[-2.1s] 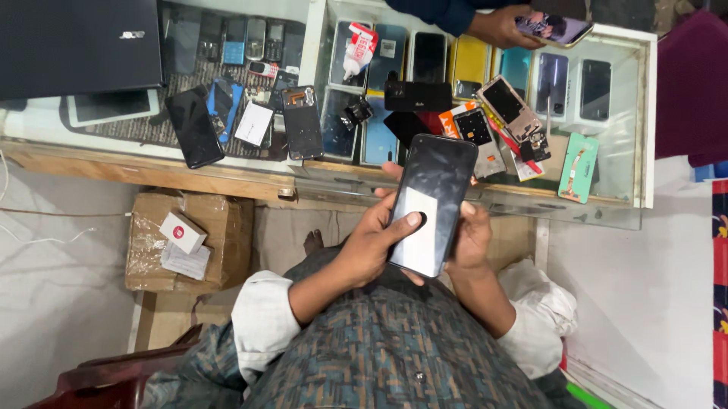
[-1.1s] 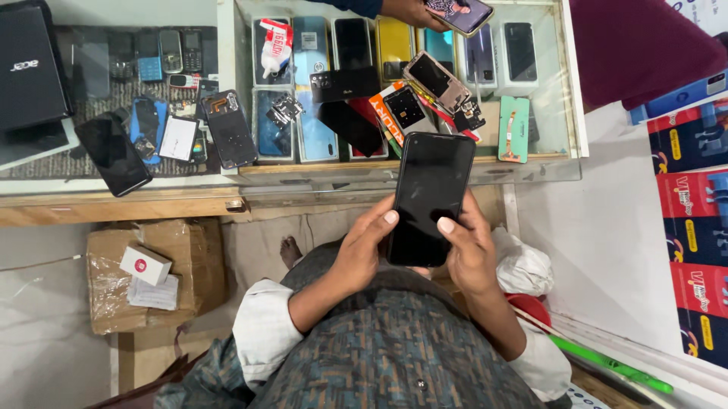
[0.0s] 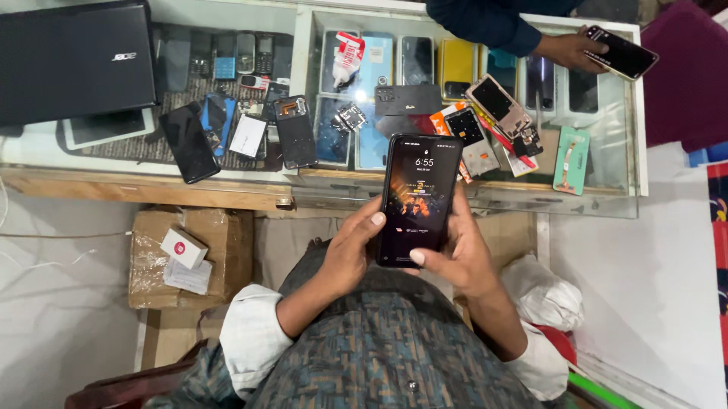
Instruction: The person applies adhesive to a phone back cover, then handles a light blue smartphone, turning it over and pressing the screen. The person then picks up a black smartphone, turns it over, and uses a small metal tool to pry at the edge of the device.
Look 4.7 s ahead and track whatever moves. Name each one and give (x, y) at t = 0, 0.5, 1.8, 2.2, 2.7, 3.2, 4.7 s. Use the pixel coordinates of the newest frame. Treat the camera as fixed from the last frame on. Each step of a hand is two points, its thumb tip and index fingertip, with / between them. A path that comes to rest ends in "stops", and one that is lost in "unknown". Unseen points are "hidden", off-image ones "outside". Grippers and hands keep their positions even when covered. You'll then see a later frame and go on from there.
black smartphone: (419, 201) (431, 217) (500, 199) (479, 195) (426, 170) (338, 147) (496, 184)
left hand: (377, 215)/(396, 193) (394, 232)/(418, 209) (456, 210)/(473, 187) (438, 208)/(457, 188) (392, 187)/(412, 171) (317, 174)/(336, 161) (461, 194)/(457, 179)
right hand: (414, 251)/(435, 169) (476, 208)/(461, 183) (477, 238)/(488, 194) (487, 222)/(476, 196) (430, 213)/(455, 166) (372, 177)/(369, 145) (519, 192)/(507, 190)

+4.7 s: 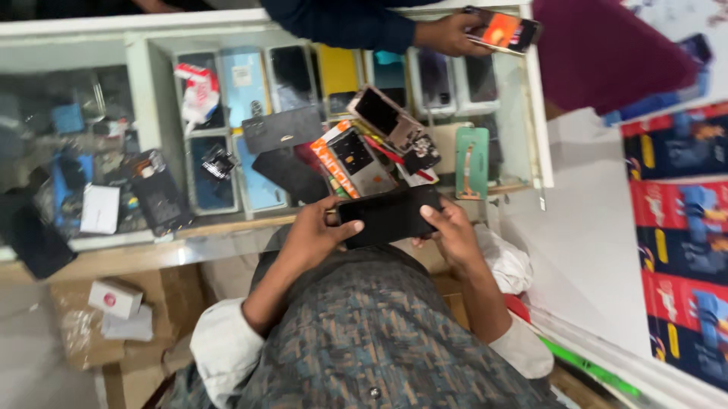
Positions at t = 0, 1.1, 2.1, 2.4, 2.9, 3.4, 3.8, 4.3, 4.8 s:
black smartphone: (389, 216) (498, 74) (493, 73) (493, 73) (493, 73) hidden hidden hidden hidden
metal tweezers: hidden hidden hidden hidden (340, 212) (363, 368) outside outside outside
left hand: (359, 227)/(356, 208) (331, 206)/(337, 193) (347, 203)/(353, 190) (339, 199)/(346, 184) (338, 229)/(345, 236) (349, 375)/(348, 376) outside outside outside
right hand: (423, 210)/(414, 206) (509, 75)/(523, 76) (416, 87)/(431, 84) (436, 70)/(441, 68) (346, 204)/(356, 198) (375, 360)/(377, 359) outside outside outside

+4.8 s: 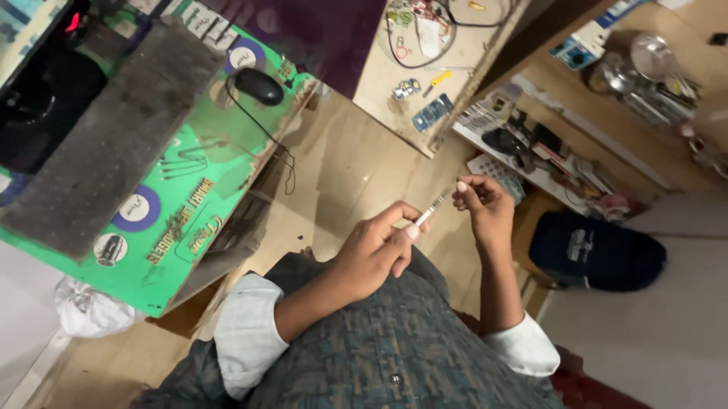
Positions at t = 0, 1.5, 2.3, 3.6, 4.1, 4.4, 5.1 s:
metal tweezers: (424, 216) (413, 210) outside outside outside outside outside
small yellow-handled blade tool: (438, 82) (443, 184) outside outside outside outside outside
left hand: (413, 228)/(423, 231) (408, 222)/(429, 208) outside outside outside outside outside
right hand: (461, 185)/(460, 180) (448, 185)/(435, 200) outside outside outside outside outside

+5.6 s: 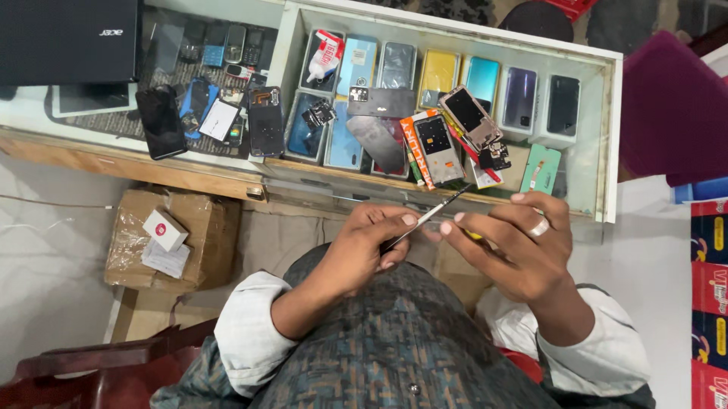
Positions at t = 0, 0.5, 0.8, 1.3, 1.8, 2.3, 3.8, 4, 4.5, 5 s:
metal tweezers: (425, 217) (444, 222) (443, 209) (442, 209) (337, 200) (271, 225) (370, 241) (381, 248) (388, 262) (350, 272)
small yellow-handled blade tool: (466, 233) (486, 241) (483, 224) hidden hidden hidden hidden hidden hidden hidden
left hand: (412, 216)/(432, 235) (428, 227)/(448, 246) (431, 218)/(445, 234) (424, 224)/(422, 237) (318, 211)/(312, 243) (262, 231)/(256, 264) (361, 238)/(351, 268) (371, 246)/(352, 274) (380, 260)/(356, 284) (334, 270)/(312, 299)
right hand: (453, 236)/(447, 227) (474, 243)/(470, 233) (473, 229)/(463, 209) (442, 222)/(438, 225) (347, 211)/(342, 237) (300, 220)/(306, 240) (382, 241)/(384, 260) (401, 246)/(403, 266) (402, 268)/(406, 281) (445, 271)/(442, 276)

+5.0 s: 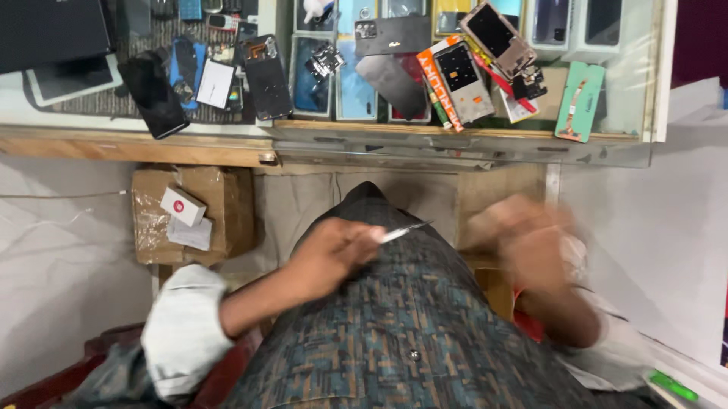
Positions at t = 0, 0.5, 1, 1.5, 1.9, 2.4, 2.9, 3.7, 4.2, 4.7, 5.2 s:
metal tweezers: (394, 234) (331, 209) (323, 212) (329, 210) (329, 209) (327, 209) (334, 206) (347, 222) (303, 227) (373, 206) (427, 226)
small yellow-handled blade tool: hidden (390, 211) (349, 214) (348, 211) (350, 212) (349, 213) (350, 214) hidden hidden (437, 213) (487, 208)
left hand: (377, 235)/(358, 265) (319, 205)/(312, 245) (312, 205)/(307, 249) (318, 203)/(311, 246) (319, 201)/(314, 246) (315, 201)/(312, 246) (320, 203)/(322, 246) (349, 232)/(338, 251) (303, 244)/(292, 270) (369, 221)/(367, 257) (427, 240)/(418, 257)
right hand: (497, 221)/(491, 226) (397, 215)/(405, 237) (349, 216)/(364, 232) (347, 214)/(366, 236) (349, 214)/(367, 236) (348, 215)/(368, 236) (350, 216)/(369, 238) (366, 208)/(373, 221) (674, 126)/(649, 141) (434, 196)/(426, 190) (443, 210)/(442, 206)

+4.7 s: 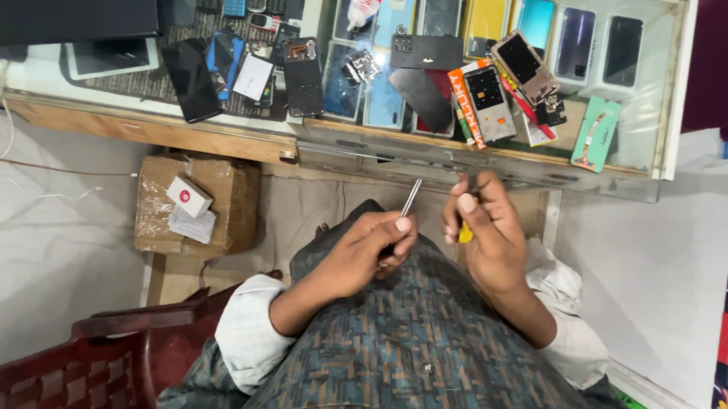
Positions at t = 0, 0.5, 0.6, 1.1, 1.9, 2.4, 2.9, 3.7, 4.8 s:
metal tweezers: (407, 204) (458, 229) (461, 229) (435, 217) (392, 259) outside outside (427, 290) (505, 184)
small yellow-handled blade tool: (468, 218) (516, 218) (523, 222) (483, 230) (452, 290) outside outside hidden (552, 190)
left hand: (403, 218)/(395, 253) (458, 242)/(445, 258) (459, 241)/(448, 261) (432, 229)/(425, 253) (385, 262)/(379, 287) outside outside (418, 304)/(419, 315) (508, 192)/(507, 221)
right hand: (467, 201)/(459, 196) (473, 216)/(472, 212) (482, 219)/(478, 215) (462, 206)/(470, 218) (434, 272)/(453, 263) outside outside (455, 290)/(460, 288) (521, 186)/(515, 182)

